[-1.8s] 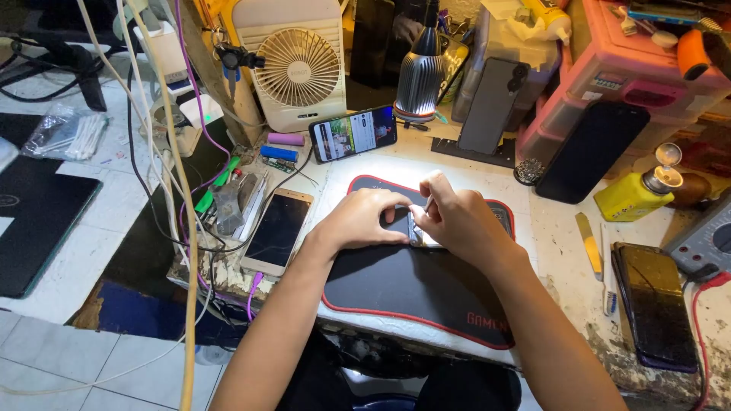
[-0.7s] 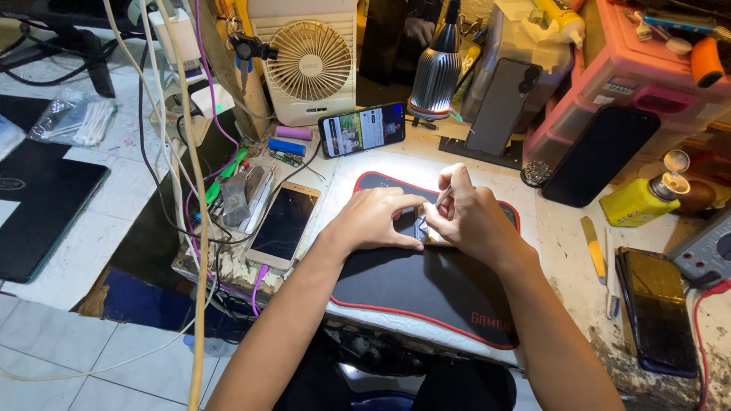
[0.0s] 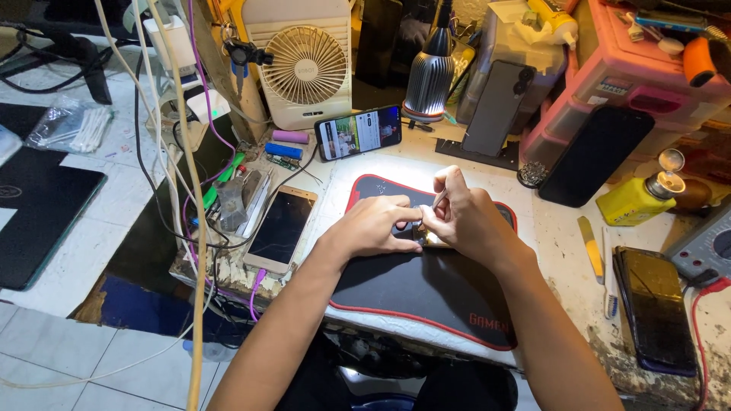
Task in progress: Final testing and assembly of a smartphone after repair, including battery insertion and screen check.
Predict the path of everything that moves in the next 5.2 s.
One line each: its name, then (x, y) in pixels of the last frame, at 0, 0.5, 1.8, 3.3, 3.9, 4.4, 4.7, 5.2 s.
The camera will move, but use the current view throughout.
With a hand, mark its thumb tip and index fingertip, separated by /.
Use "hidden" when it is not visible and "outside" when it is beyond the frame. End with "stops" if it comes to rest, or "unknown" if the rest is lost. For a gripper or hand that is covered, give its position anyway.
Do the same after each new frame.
left hand: (417, 250)/(418, 225) (420, 256)/(431, 186) (411, 242)/(420, 178) (393, 197)/(378, 209) (380, 178)/(367, 200) (424, 255)/(425, 198) (421, 256)/(427, 190) (424, 245)/(424, 190)

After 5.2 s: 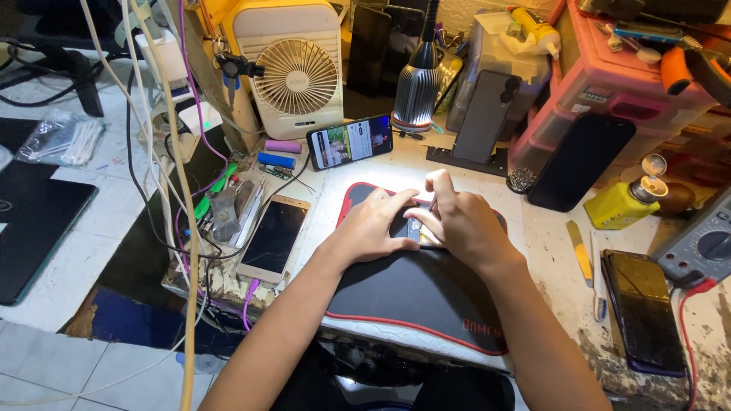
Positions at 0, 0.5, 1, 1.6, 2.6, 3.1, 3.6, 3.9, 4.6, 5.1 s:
left hand: (417, 250)/(417, 195) (414, 222)/(420, 202) (410, 217)/(416, 205) (409, 216)/(415, 207) (407, 219)/(406, 218) (375, 200)/(357, 214) (414, 256)/(407, 213) (413, 249)/(408, 201) (411, 249)/(404, 207) (410, 252)/(406, 208)
right hand: (425, 216)/(425, 192) (427, 212)/(424, 194) (423, 209)/(426, 190) (425, 212)/(428, 189) (429, 208)/(442, 182) (420, 219)/(424, 198) (416, 223)/(412, 203) (420, 226)/(421, 201) (420, 222)/(416, 199) (417, 225)/(416, 197)

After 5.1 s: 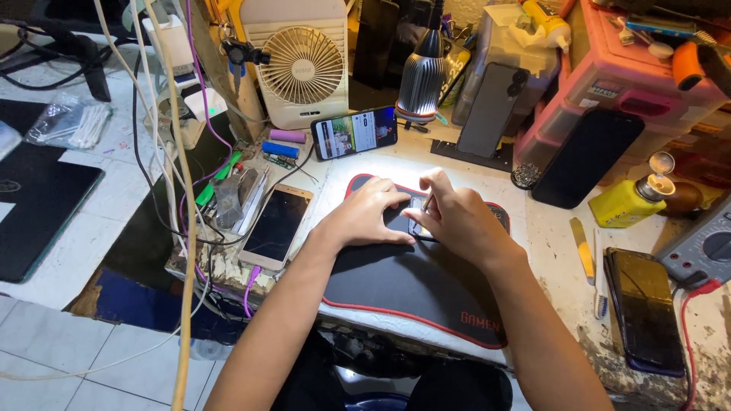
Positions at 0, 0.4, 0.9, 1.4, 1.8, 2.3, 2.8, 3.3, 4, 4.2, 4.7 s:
opened smartphone with black screen: (423, 219) (418, 223) (425, 222) (440, 217) (435, 217) (435, 216) (439, 219) (445, 219) (433, 219) (437, 219) (445, 223)
left hand: (411, 245)/(408, 200) (380, 183)/(390, 171) (384, 181)/(391, 176) (406, 217)/(412, 213) (387, 193)/(372, 204) (386, 194)/(373, 204) (391, 192)/(365, 205) (419, 246)/(425, 176) (407, 238)/(420, 176) (384, 205)/(404, 167) (409, 226)/(410, 218)
right hand: (418, 217)/(418, 189) (418, 217)/(417, 188) (420, 212)/(416, 185) (428, 205)/(439, 172) (431, 216)/(432, 188) (429, 215)/(431, 189) (427, 223)/(420, 199) (421, 234)/(421, 199) (429, 219)/(425, 193) (426, 224)/(425, 193) (424, 226)/(426, 193)

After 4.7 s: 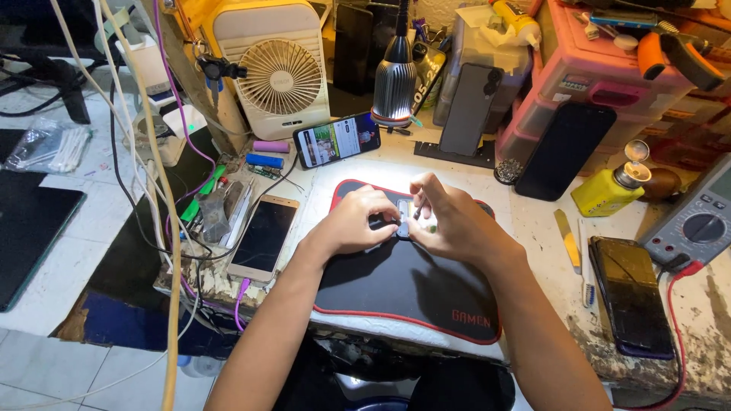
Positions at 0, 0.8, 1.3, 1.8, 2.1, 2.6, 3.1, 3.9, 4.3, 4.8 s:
opened smartphone with black screen: (419, 224) (456, 226) (456, 226) (456, 226) (456, 226) (456, 226) (427, 227) (382, 185) (360, 175) (378, 175)
slim silver precision screwdriver: (418, 210) (438, 199) (421, 259) (418, 264) (414, 262) (429, 184) (437, 179) stops
left hand: (395, 228)/(396, 220) (367, 192)/(361, 203) (374, 206)/(344, 202) (374, 208)/(339, 203) (374, 200)/(339, 197) (362, 175)/(339, 199) (366, 174)/(351, 201) (368, 172)/(374, 173) (368, 180)/(364, 155) (375, 185)/(382, 167)
right hand: (409, 227)/(409, 194) (421, 207)/(436, 177) (414, 258)/(396, 225) (402, 261)/(381, 230) (396, 259)/(377, 226) (428, 190)/(431, 190) (425, 249)/(427, 201) (419, 201)/(424, 174) (431, 149)/(430, 143) (447, 141)/(447, 144)

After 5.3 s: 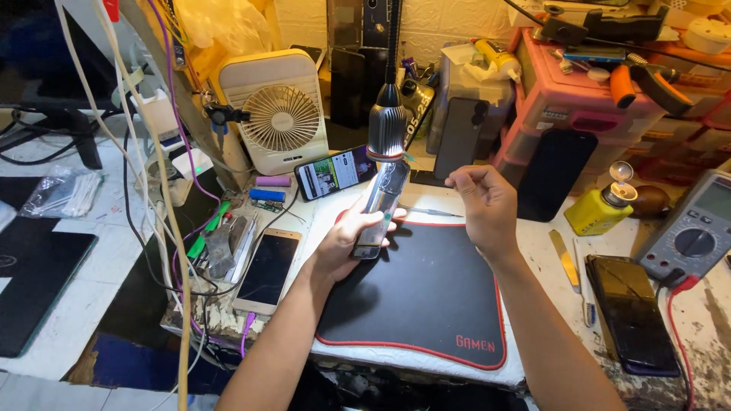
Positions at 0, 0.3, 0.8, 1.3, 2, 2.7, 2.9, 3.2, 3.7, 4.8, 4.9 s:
opened smartphone with black screen: (380, 210) (388, 217) (402, 223) (407, 225) (406, 226) (407, 224) (407, 224) (407, 224) (408, 222) (393, 215) (392, 213)
left hand: (381, 217)/(386, 184) (395, 227)/(397, 198) (407, 269)/(409, 205) (407, 267)/(410, 203) (407, 268)/(406, 204) (410, 267)/(408, 204) (412, 267)/(408, 206) (411, 266)/(407, 204) (410, 266)/(406, 203) (407, 259)/(399, 198) (406, 257)/(394, 194)
right hand: (460, 172)/(454, 175) (443, 182)/(440, 187) (456, 183)/(446, 188) (445, 194)/(443, 200) (438, 193)/(435, 202) (432, 182)/(433, 193) (432, 180)/(432, 194) (431, 181)/(429, 191) (434, 182)/(430, 192) (442, 162)/(440, 171) (427, 173)/(426, 172)

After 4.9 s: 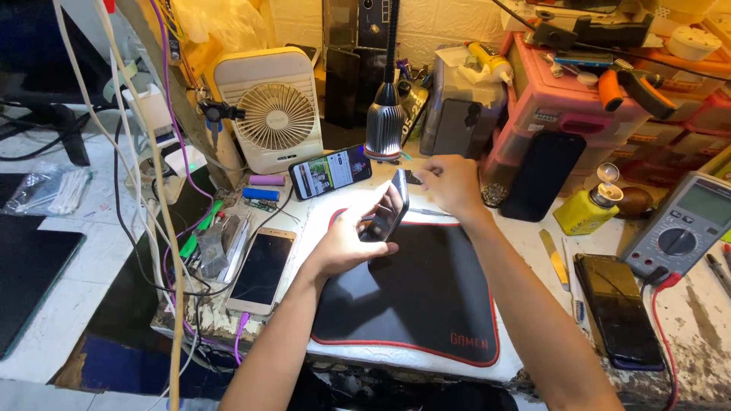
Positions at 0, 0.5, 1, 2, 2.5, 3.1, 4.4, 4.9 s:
opened smartphone with black screen: (388, 210) (383, 209) (390, 213) (394, 235) (396, 237) (395, 238) (395, 244) (394, 246)
left hand: (400, 255)/(388, 193) (402, 248)/(392, 196) (397, 251)/(388, 196) (381, 261)/(391, 217) (380, 265)/(390, 220) (379, 265)/(391, 221) (380, 271)/(395, 220) (379, 273)/(394, 223)
right hand: (420, 172)/(420, 172) (420, 160)/(420, 164) (415, 177)/(420, 173) (422, 218)/(419, 220) (426, 223)/(423, 224) (425, 218)/(421, 221) (425, 224)/(424, 233) (419, 225)/(423, 235)

